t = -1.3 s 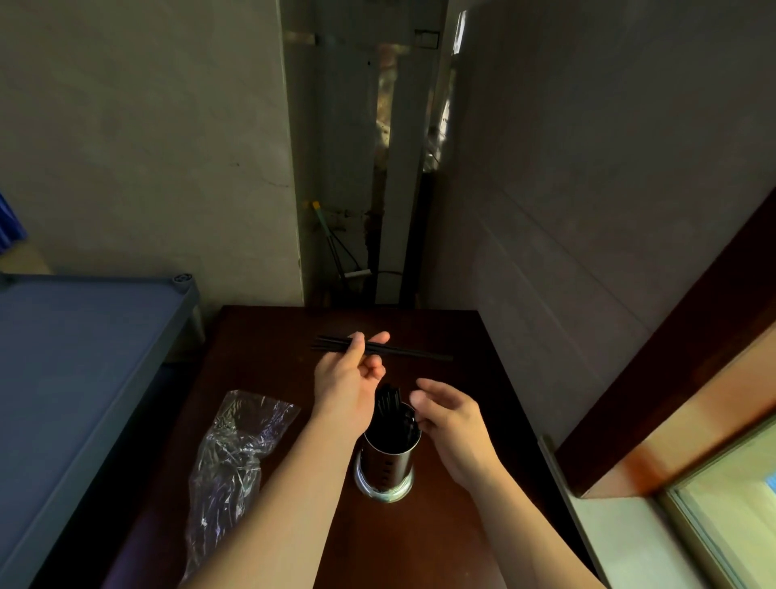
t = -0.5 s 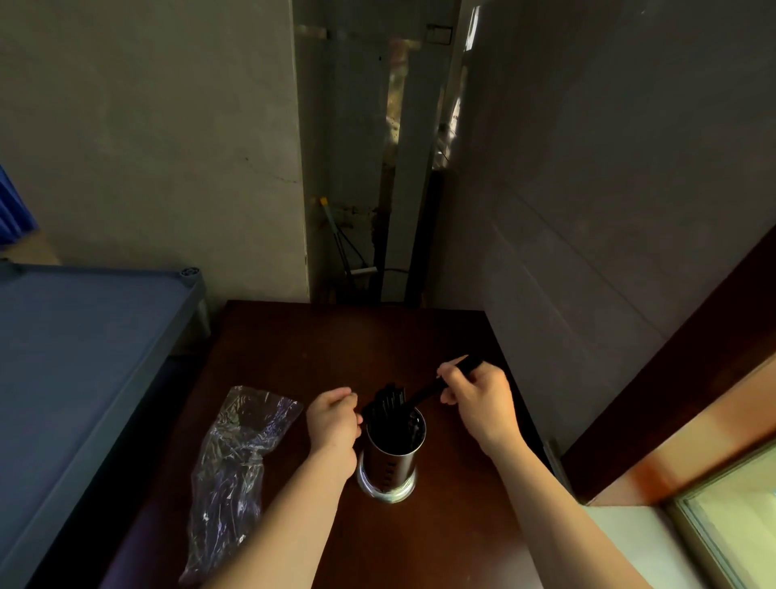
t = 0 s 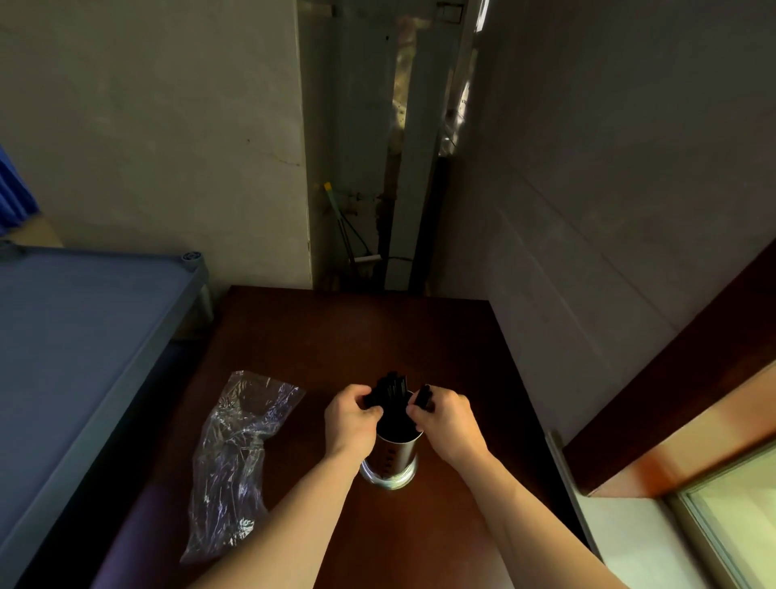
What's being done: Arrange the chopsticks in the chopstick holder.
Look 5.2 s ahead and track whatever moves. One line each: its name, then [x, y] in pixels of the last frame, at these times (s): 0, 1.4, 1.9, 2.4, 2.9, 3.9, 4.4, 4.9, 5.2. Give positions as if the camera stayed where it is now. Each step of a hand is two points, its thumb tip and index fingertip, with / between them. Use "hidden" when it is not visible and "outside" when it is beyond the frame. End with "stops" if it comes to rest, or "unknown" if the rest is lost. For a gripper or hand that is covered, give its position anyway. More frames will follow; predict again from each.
bundle of black chopsticks: hidden [384, 399] [389, 385] [371, 373] [370, 352] [421, 370] [406, 399] [394, 402] [396, 400]
left hand: [376, 407]/[368, 388] [386, 395]/[385, 395] [388, 362]/[385, 357] [365, 338]/[361, 332] [322, 325]/[322, 323] [360, 398]/[369, 390] [360, 404]/[365, 388] [380, 360]/[391, 357] [388, 370]/[392, 371]
right hand: [413, 407]/[412, 411] [430, 380]/[429, 390] [408, 385]/[400, 419] [386, 371]/[341, 390] [384, 345]/[381, 352] [412, 362]/[414, 373] [394, 401]/[402, 409] [382, 414]/[388, 412] [385, 414]/[388, 412]

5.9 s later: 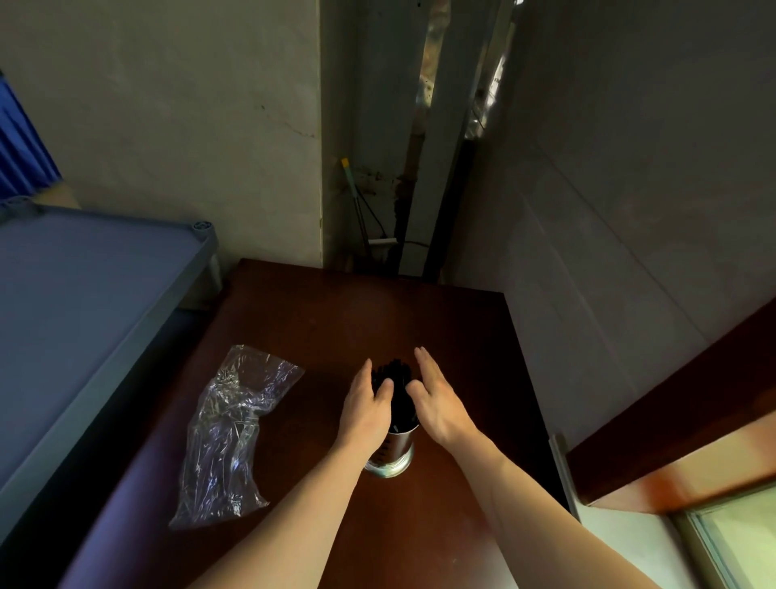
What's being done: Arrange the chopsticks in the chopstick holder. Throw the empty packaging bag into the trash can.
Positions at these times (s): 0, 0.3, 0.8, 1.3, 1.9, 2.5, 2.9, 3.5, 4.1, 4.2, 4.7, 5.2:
clear plastic packaging bag: [228, 434] [228, 434] [228, 434] [228, 434] [228, 434] [228, 434] [234, 433] [227, 409] [187, 359] [184, 360] [106, 316] [111, 326]
left hand: [385, 378]/[370, 357] [382, 375]/[383, 358] [382, 374]/[384, 359] [373, 363]/[377, 349] [275, 351]/[283, 338] [193, 413]/[178, 410] [206, 436]/[205, 432] [192, 411]/[194, 399] [185, 348]/[186, 326] [180, 346]/[182, 322] [73, 242]/[128, 250] [70, 205]/[114, 216]
right hand: [410, 381]/[417, 348] [401, 389]/[400, 360] [377, 399]/[383, 372] [376, 378]/[377, 359] [293, 374]/[292, 344] [260, 427]/[285, 409] [256, 430]/[273, 431] [253, 409]/[259, 416] [273, 290]/[255, 302] [275, 267]/[257, 288] [227, 181]/[229, 222] [223, 208]/[208, 197]

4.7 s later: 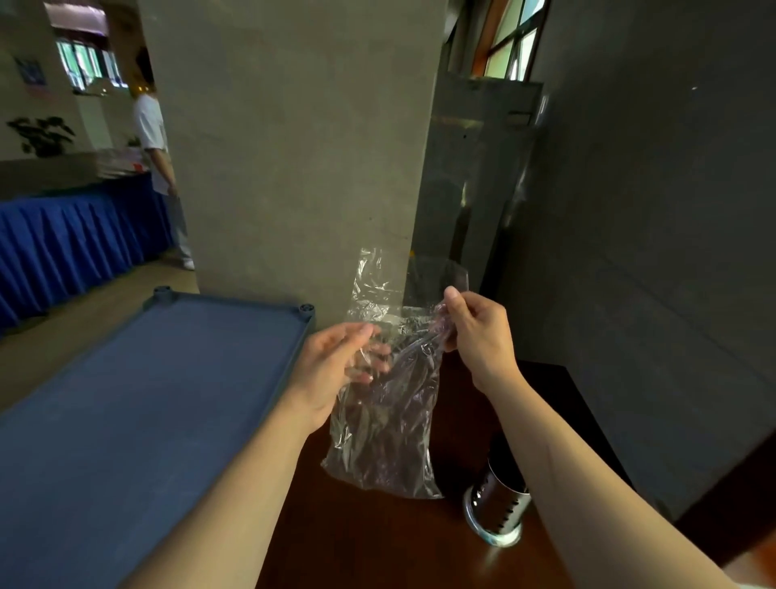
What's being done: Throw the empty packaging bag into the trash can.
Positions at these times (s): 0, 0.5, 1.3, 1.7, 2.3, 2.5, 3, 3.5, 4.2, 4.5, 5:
clear plastic packaging bag: [393, 376] [409, 382] [413, 381] [422, 355] [428, 318] [427, 280] [445, 326] [426, 368] [428, 311] [428, 314] [423, 296]
left hand: [369, 327]/[382, 332] [373, 304]/[387, 310] [357, 274]/[373, 299] [384, 294]/[388, 250] [390, 296]/[401, 286] [382, 304]/[401, 274] [377, 291]/[391, 294] [353, 309]/[384, 325] [395, 348]/[399, 237] [389, 323]/[392, 265] [379, 300]/[393, 275]
right hand: [449, 286]/[437, 312] [450, 304]/[441, 297] [526, 278]/[459, 287] [443, 327]/[424, 332] [445, 303]/[431, 298] [445, 299]/[432, 291] [452, 306]/[457, 303] [449, 346]/[443, 280] [451, 304]/[453, 270] [464, 280]/[454, 275] [456, 300]/[450, 297]

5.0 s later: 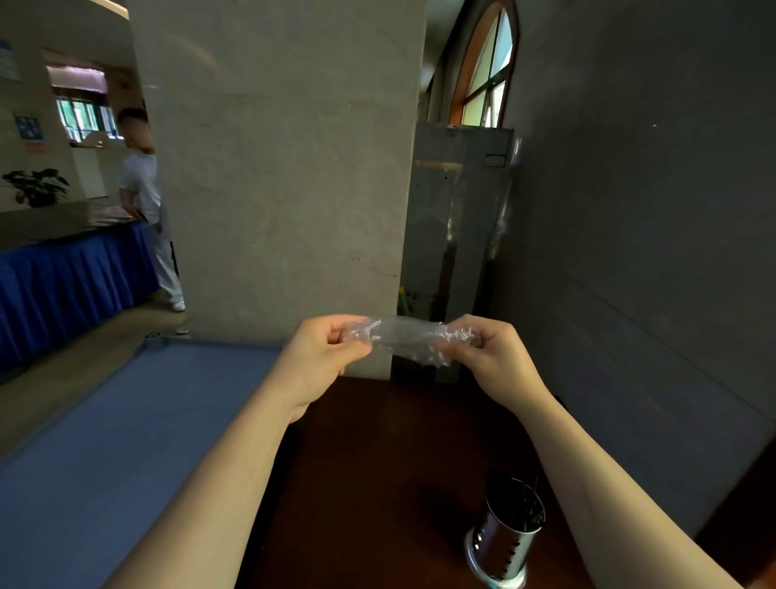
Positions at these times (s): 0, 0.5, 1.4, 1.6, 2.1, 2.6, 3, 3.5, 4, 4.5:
clear plastic packaging bag: [409, 339] [397, 366] [333, 391] [283, 434] outside hidden hidden hidden hidden outside
left hand: [368, 343]/[380, 320] [360, 338]/[366, 347] [274, 360]/[292, 370] [202, 413]/[232, 432] outside unknown
right hand: [441, 341]/[435, 338] [439, 357]/[429, 349] [379, 339]/[375, 362] [330, 368]/[334, 400] outside unknown

